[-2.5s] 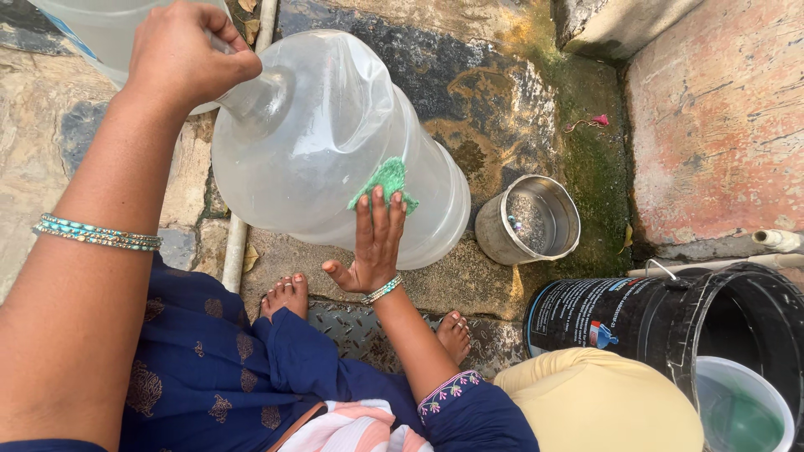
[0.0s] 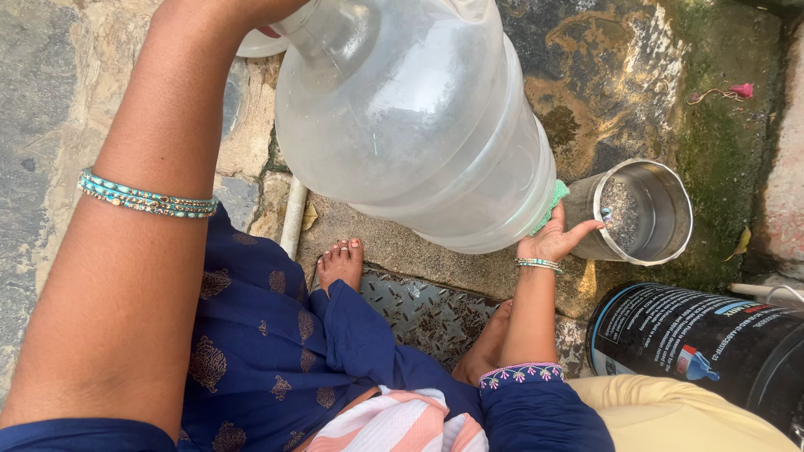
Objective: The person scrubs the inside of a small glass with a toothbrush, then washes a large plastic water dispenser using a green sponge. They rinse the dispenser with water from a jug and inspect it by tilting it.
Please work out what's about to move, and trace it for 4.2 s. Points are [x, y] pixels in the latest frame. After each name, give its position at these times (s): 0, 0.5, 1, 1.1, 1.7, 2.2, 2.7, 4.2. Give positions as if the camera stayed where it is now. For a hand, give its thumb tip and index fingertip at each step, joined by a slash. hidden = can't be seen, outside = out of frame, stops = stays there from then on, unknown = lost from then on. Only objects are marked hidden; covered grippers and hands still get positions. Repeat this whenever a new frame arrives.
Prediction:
large clear plastic water bottle: hidden hidden [422, 110] [426, 118] [403, 109] [449, 146] [439, 147] [483, 117]
green sponge: [553, 201] [529, 163] [502, 108] [518, 46] [538, 19] [542, 53] [520, 45] [499, 180]
right hand: [613, 221]/[556, 176] [544, 196]/[539, 147] [474, 194]/[479, 119] [513, 116]/[500, 62] [429, 133]/[491, 40] [421, 157]/[485, 57] [404, 156]/[461, 50] [376, 215]/[474, 144]

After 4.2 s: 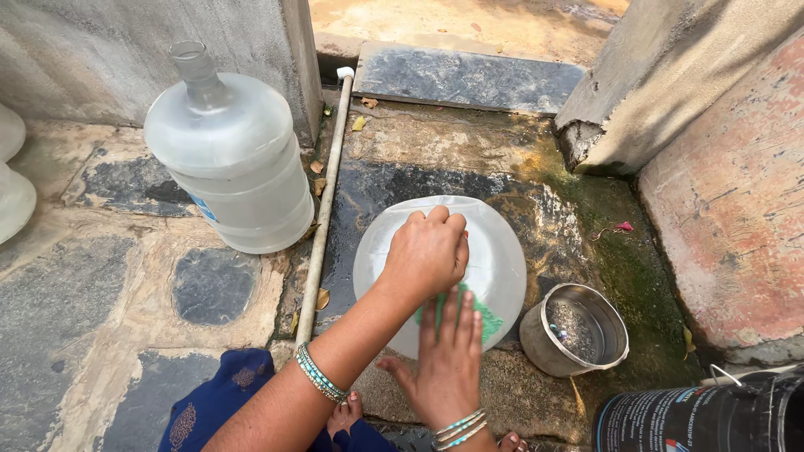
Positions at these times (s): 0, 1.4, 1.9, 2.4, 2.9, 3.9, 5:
large clear plastic water bottle: [440, 276] [459, 269] [428, 255] [410, 254] [418, 251] [425, 244] [432, 260]
green sponge: [460, 314] [514, 246] [480, 312] [502, 287] [501, 272] [491, 241] [515, 256]
left hand: [461, 238]/[452, 238] [450, 240]/[447, 236] [407, 210]/[403, 207] [377, 216]/[377, 216] [397, 205]/[392, 205] [478, 238]/[446, 210] [408, 266]/[423, 242]
right hand: [380, 353]/[438, 293] [552, 277]/[510, 242] [457, 354]/[487, 306] [521, 285]/[506, 276] [533, 281]/[497, 260] [445, 269]/[463, 232] [525, 291]/[507, 259]

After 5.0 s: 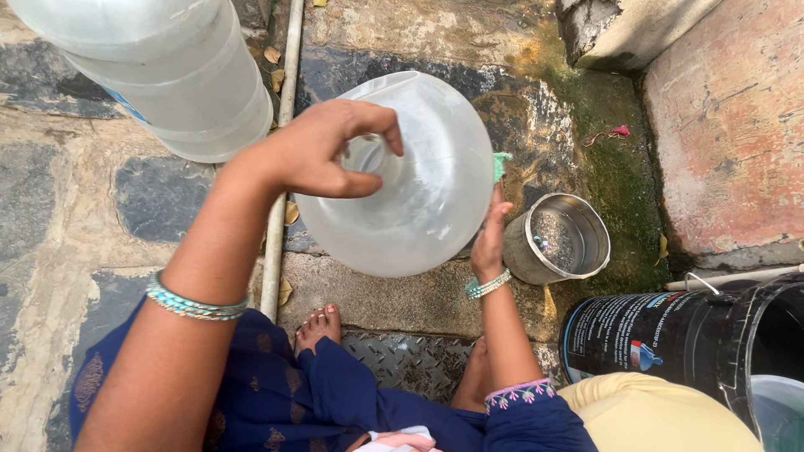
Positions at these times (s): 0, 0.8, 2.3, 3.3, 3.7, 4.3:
large clear plastic water bottle: [400, 173] [361, 168] [364, 200] [361, 200] [360, 201] [373, 208]
green sponge: [499, 166] [492, 207] [564, 224] hidden hidden [508, 209]
left hand: [370, 181]/[388, 150] [173, 92]/[179, 82] [448, 207]/[434, 167] [446, 202]/[433, 162] [446, 203]/[433, 163] [470, 187]/[450, 152]
right hand: [507, 206]/[490, 169] [484, 196]/[483, 191] [575, 218]/[571, 217] [488, 214]/[453, 214] [506, 212]/[460, 216] [496, 208]/[494, 206]

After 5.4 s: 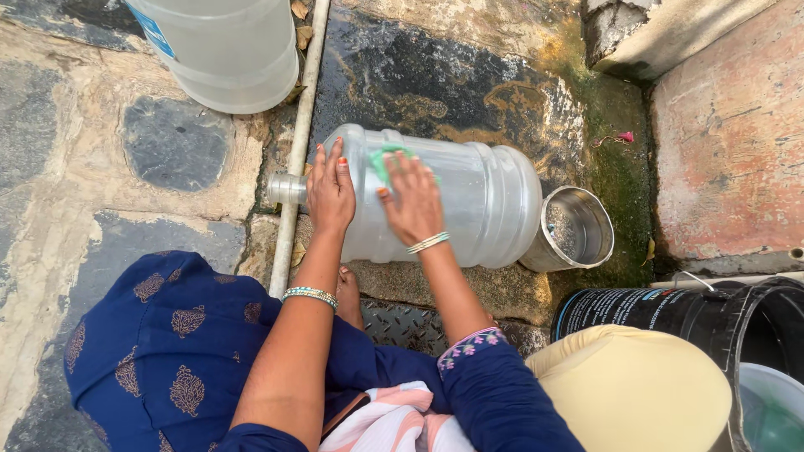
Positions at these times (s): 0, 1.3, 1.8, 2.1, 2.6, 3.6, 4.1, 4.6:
large clear plastic water bottle: [421, 198] [429, 183] [421, 175] [424, 185] [422, 199] stops
green sponge: [389, 161] [371, 201] [543, 203] [545, 199] [423, 170] [392, 175] [520, 191] [435, 208]
left hand: [345, 146]/[341, 122] [350, 120]/[343, 102] [320, 129]/[315, 125] [353, 144]/[311, 136] [361, 136]/[325, 123] [359, 134]/[330, 119] [360, 132]/[331, 115] [359, 131]/[337, 114]
right hand: [387, 185]/[400, 154] [354, 249]/[368, 200] [506, 206]/[538, 197] [521, 189]/[535, 196] [395, 206]/[406, 176] [356, 211]/[366, 174] [484, 209]/[514, 189] [410, 239]/[437, 208]

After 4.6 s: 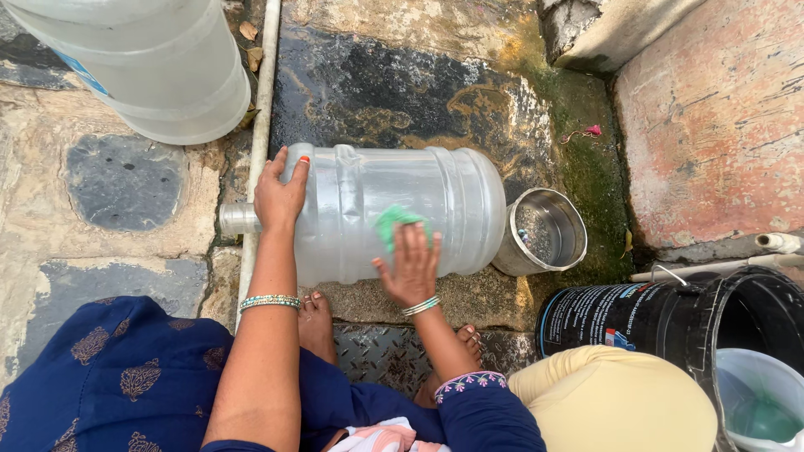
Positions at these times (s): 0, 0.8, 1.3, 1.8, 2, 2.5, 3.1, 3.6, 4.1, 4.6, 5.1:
large clear plastic water bottle: [383, 213] [384, 216] [393, 216] [391, 212] [390, 213] [388, 210] [399, 221] [398, 217] [401, 214] [397, 216] [395, 206]
green sponge: [400, 225] [505, 217] [349, 186] [458, 169] [366, 194] [512, 211] [524, 213] [358, 205] [375, 153] [375, 226] [512, 242]
left hand: [308, 154]/[285, 138] [308, 188]/[268, 167] [319, 173]/[286, 153] [317, 167]/[292, 149] [316, 165]/[293, 147] [297, 167]/[277, 152] [329, 182]/[283, 168] [328, 170]/[287, 158] [328, 168]/[288, 155] [323, 165]/[289, 153] [289, 201]/[279, 188]
right hand: [376, 259]/[401, 224] [481, 206]/[514, 212] [324, 222]/[344, 183] [417, 155]/[428, 167] [334, 229]/[350, 195] [477, 230]/[513, 214] [506, 205]/[525, 208] [354, 233]/[355, 200] [383, 144]/[389, 147] [366, 261]/[373, 224] [485, 225]/[522, 228]

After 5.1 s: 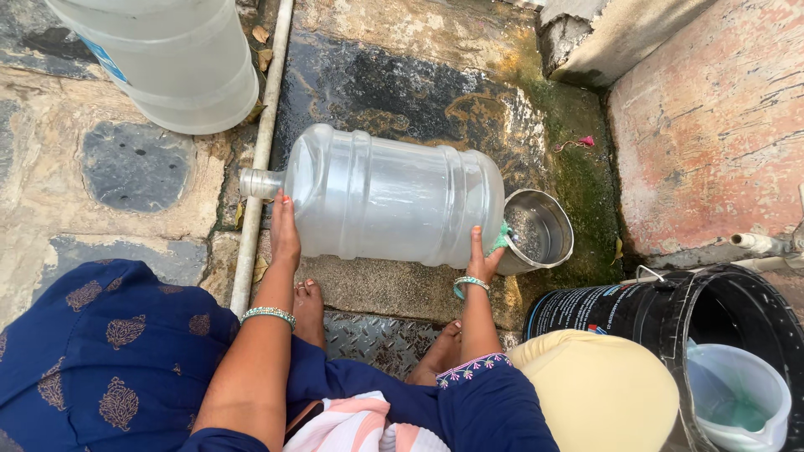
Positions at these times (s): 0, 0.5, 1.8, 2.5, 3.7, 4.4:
green sponge: [500, 239] [506, 203] [334, 214] [490, 232] [474, 162] [500, 226]
left hand: [285, 184]/[278, 174] [312, 165]/[276, 166] [308, 149]/[285, 146] [291, 178]/[275, 177] [330, 177]/[280, 162] [317, 172]/[278, 158]
right hand: [474, 221]/[511, 227] [477, 202]/[506, 200] [315, 261]/[330, 216] [501, 217]/[502, 216] [451, 164]/[460, 163] [482, 243]/[496, 232]

